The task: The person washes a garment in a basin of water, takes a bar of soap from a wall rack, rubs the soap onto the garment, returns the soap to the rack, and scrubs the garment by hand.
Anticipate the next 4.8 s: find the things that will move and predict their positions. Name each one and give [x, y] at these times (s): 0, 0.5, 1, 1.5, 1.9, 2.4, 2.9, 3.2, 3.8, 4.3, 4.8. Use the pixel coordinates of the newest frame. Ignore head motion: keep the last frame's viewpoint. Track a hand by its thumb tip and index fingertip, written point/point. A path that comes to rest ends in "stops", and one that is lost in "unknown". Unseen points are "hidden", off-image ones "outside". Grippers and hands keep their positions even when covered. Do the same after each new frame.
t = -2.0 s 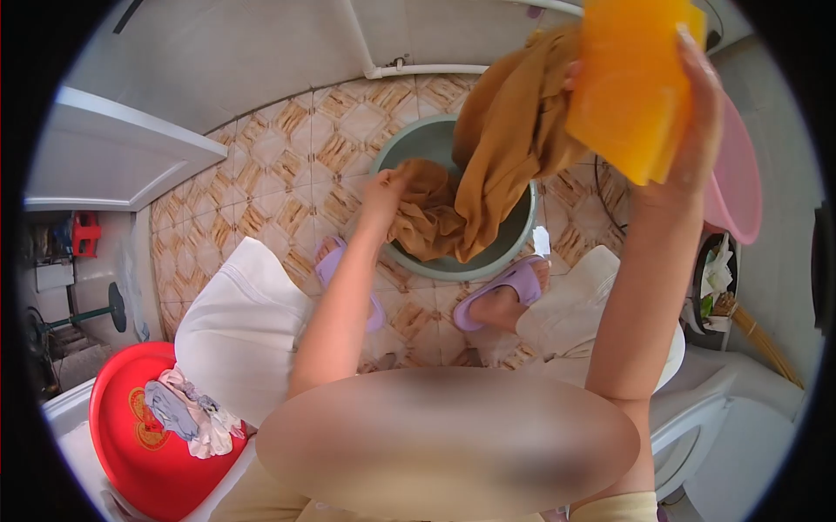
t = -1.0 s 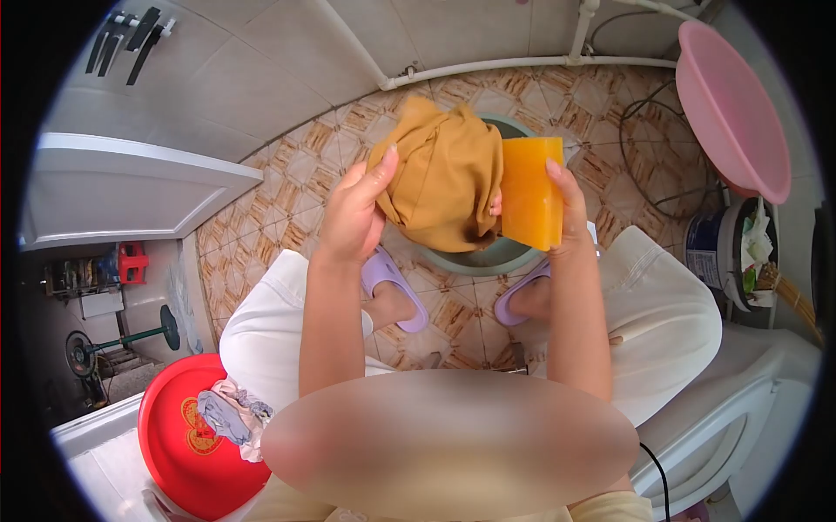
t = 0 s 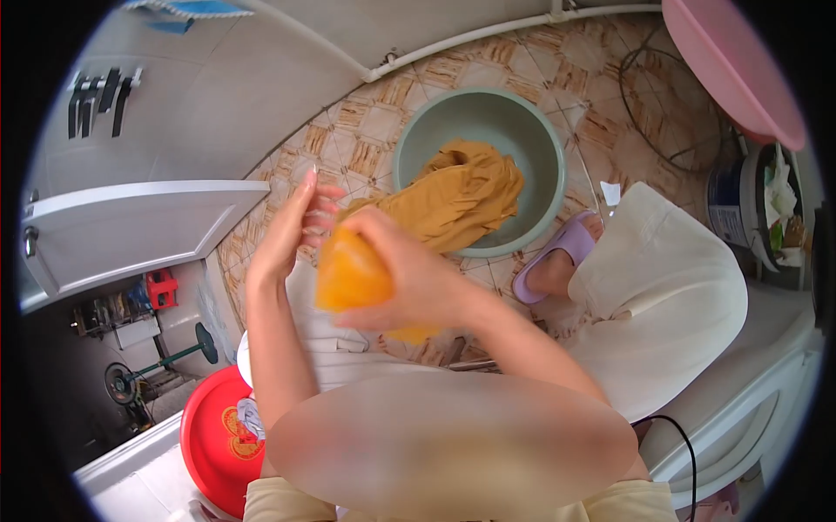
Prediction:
mustard-yellow garment: [444, 198] [424, 205] [346, 204] [366, 237] [333, 211] [314, 231] [465, 154] [443, 187] [480, 167] [439, 186] [432, 167]
orange bar of soap: [350, 274] [333, 328] [495, 208] [493, 222] [563, 121] [369, 5] [361, 153] [532, 140] [414, 177] [499, 198] [473, 190]
left hand: [316, 173]/[337, 191] [329, 209]/[341, 181] [264, 214]/[265, 189] [286, 266]/[276, 271] [245, 260]/[245, 229] [277, 213]/[300, 173] [462, 167]/[457, 147] [458, 172]/[450, 156] [457, 172]/[446, 161] [457, 159]/[442, 152] [451, 172]/[435, 145]
right hand: [345, 318]/[340, 240] [337, 371]/[326, 294] [506, 172]/[468, 159] [511, 190]/[493, 189] [629, 86]/[562, 56] unknown

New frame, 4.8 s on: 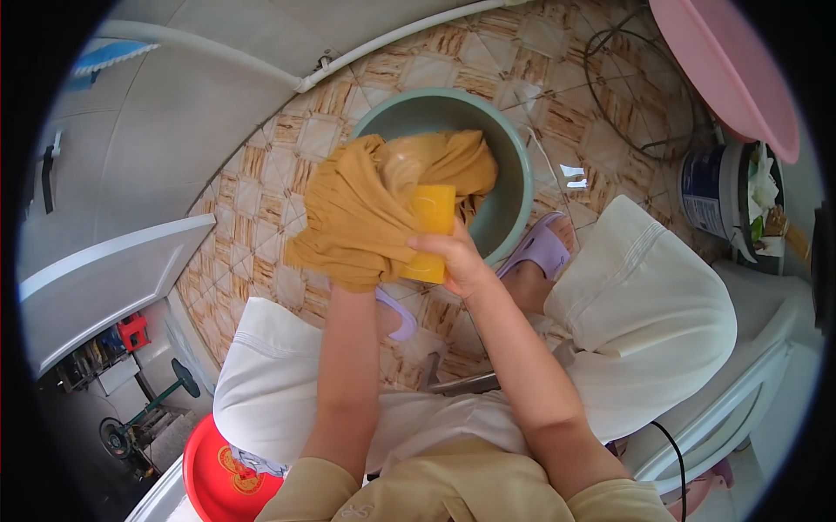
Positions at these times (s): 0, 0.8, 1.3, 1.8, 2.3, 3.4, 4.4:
mustard-yellow garment: [379, 202] hidden hidden [399, 231] [394, 227] [411, 191] [387, 243]
orange bar of soap: [430, 228] [378, 202] [384, 190] [384, 198] [393, 185] [357, 237] [391, 185]
right hand: [412, 236]/[408, 211] [377, 217]/[386, 167] [380, 207]/[386, 161] [378, 215]/[383, 179] [385, 202]/[394, 167] [351, 264]/[345, 213] [387, 199]/[394, 159]

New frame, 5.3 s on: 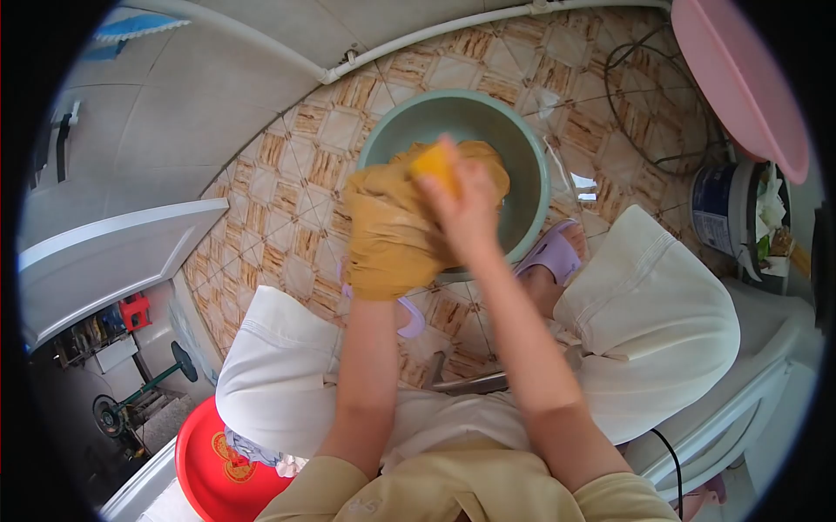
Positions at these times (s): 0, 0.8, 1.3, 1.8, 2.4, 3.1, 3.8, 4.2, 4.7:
mustard-yellow garment: [402, 222] [405, 220] [402, 216] [383, 225] [460, 206] [466, 204] [392, 236] [395, 206] [402, 231]
orange bar of soap: [434, 166] [455, 204] [471, 227] [477, 214] hidden hidden [395, 210] [400, 229] [444, 180]
left hand: [409, 205]/[401, 181] [420, 217]/[410, 193] [437, 221]/[429, 196] [429, 227]/[421, 182] [355, 188]/[362, 188] [442, 193]/[440, 162] [424, 207]/[415, 191] [436, 227]/[423, 215] [414, 220]/[400, 207]
right hand: [424, 184]/[446, 143] [439, 214]/[460, 187] [462, 221]/[484, 193] [470, 202]/[483, 172] [471, 176]/[439, 166] [496, 180]/[488, 168] [401, 228]/[394, 185] [410, 234]/[399, 197] [443, 193]/[447, 173]

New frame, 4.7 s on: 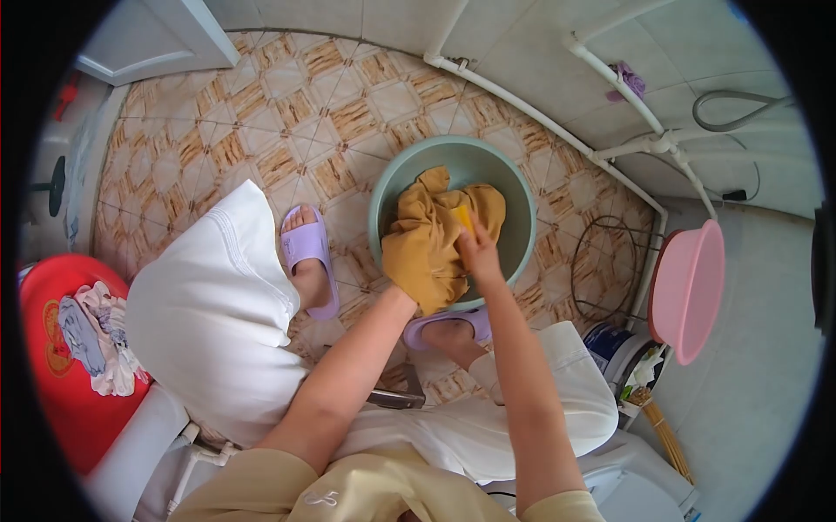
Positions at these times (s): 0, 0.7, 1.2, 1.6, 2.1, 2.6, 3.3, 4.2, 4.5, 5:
mustard-yellow garment: [434, 239] [456, 223] [451, 224] [443, 242] hidden hidden [448, 228] [453, 229] [449, 224] [452, 232]
orange bar of soap: [464, 219] [419, 243] [434, 247] [504, 191] hidden hidden hidden hidden hidden hidden
left hand: [452, 239]/[447, 221] [449, 261]/[448, 250] [468, 279]/[461, 257] [452, 251]/[453, 232] unknown
right hand: [460, 229]/[465, 215] [422, 264]/[417, 228] [441, 259]/[436, 226] [520, 184]/[507, 176] unknown

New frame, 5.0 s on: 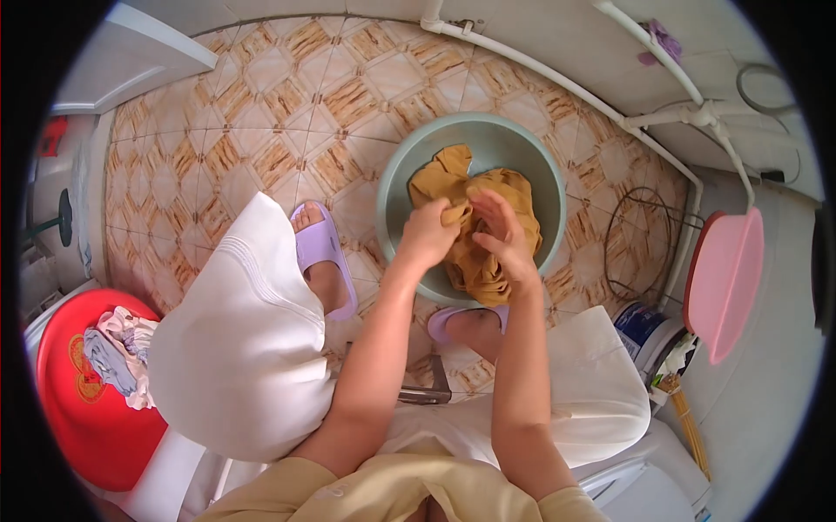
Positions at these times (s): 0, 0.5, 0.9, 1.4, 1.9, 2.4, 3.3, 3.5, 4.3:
mustard-yellow garment: [470, 224] [500, 274] [520, 270] [491, 255] [520, 294] [508, 312] [471, 270] [454, 276] [496, 283]
left hand: [448, 222]/[441, 209] [498, 245]/[510, 212] [490, 245]/[502, 232] [475, 263]/[503, 257] [501, 267]/[533, 244] [449, 216]/[509, 197] [506, 288]/[539, 269] [487, 266]/[532, 252] [507, 294]/[544, 275]
right hand: [476, 231]/[481, 195] [527, 267]/[553, 236] [476, 260]/[473, 272] [515, 230]/[511, 240] [492, 267]/[493, 269] [571, 303]/[564, 291] [530, 261]/[530, 271] [503, 295]/[516, 287] [553, 274]/[534, 279]

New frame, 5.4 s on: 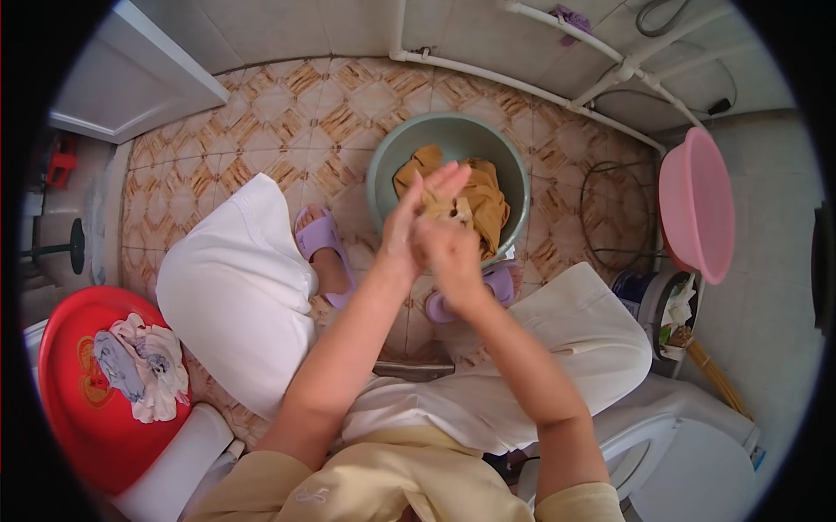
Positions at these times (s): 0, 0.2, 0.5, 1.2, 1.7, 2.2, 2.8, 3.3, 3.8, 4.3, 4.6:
mustard-yellow garment: [464, 202] [442, 202] [451, 206] [474, 205] [446, 189] [442, 185] [447, 189] [450, 203] [457, 196] [441, 196] [434, 194]
left hand: [416, 174]/[451, 165] [355, 141]/[386, 148] [427, 166]/[396, 166] [419, 173]/[423, 172] [424, 174]/[438, 165] [449, 197]/[472, 186] [442, 193]/[475, 184] [441, 197]/[474, 197] [475, 208]/[498, 208] [459, 212]/[480, 205] [454, 216]/[480, 212]
right hand: [444, 215]/[444, 236] [462, 209]/[461, 219] [498, 197]/[495, 194] [571, 173]/[560, 167] [454, 202]/[452, 196] [462, 185]/[471, 193] [447, 199]/[469, 181] [489, 170]/[493, 186] [505, 181]/[501, 179] [491, 195]/[491, 183] [473, 194]/[466, 179]

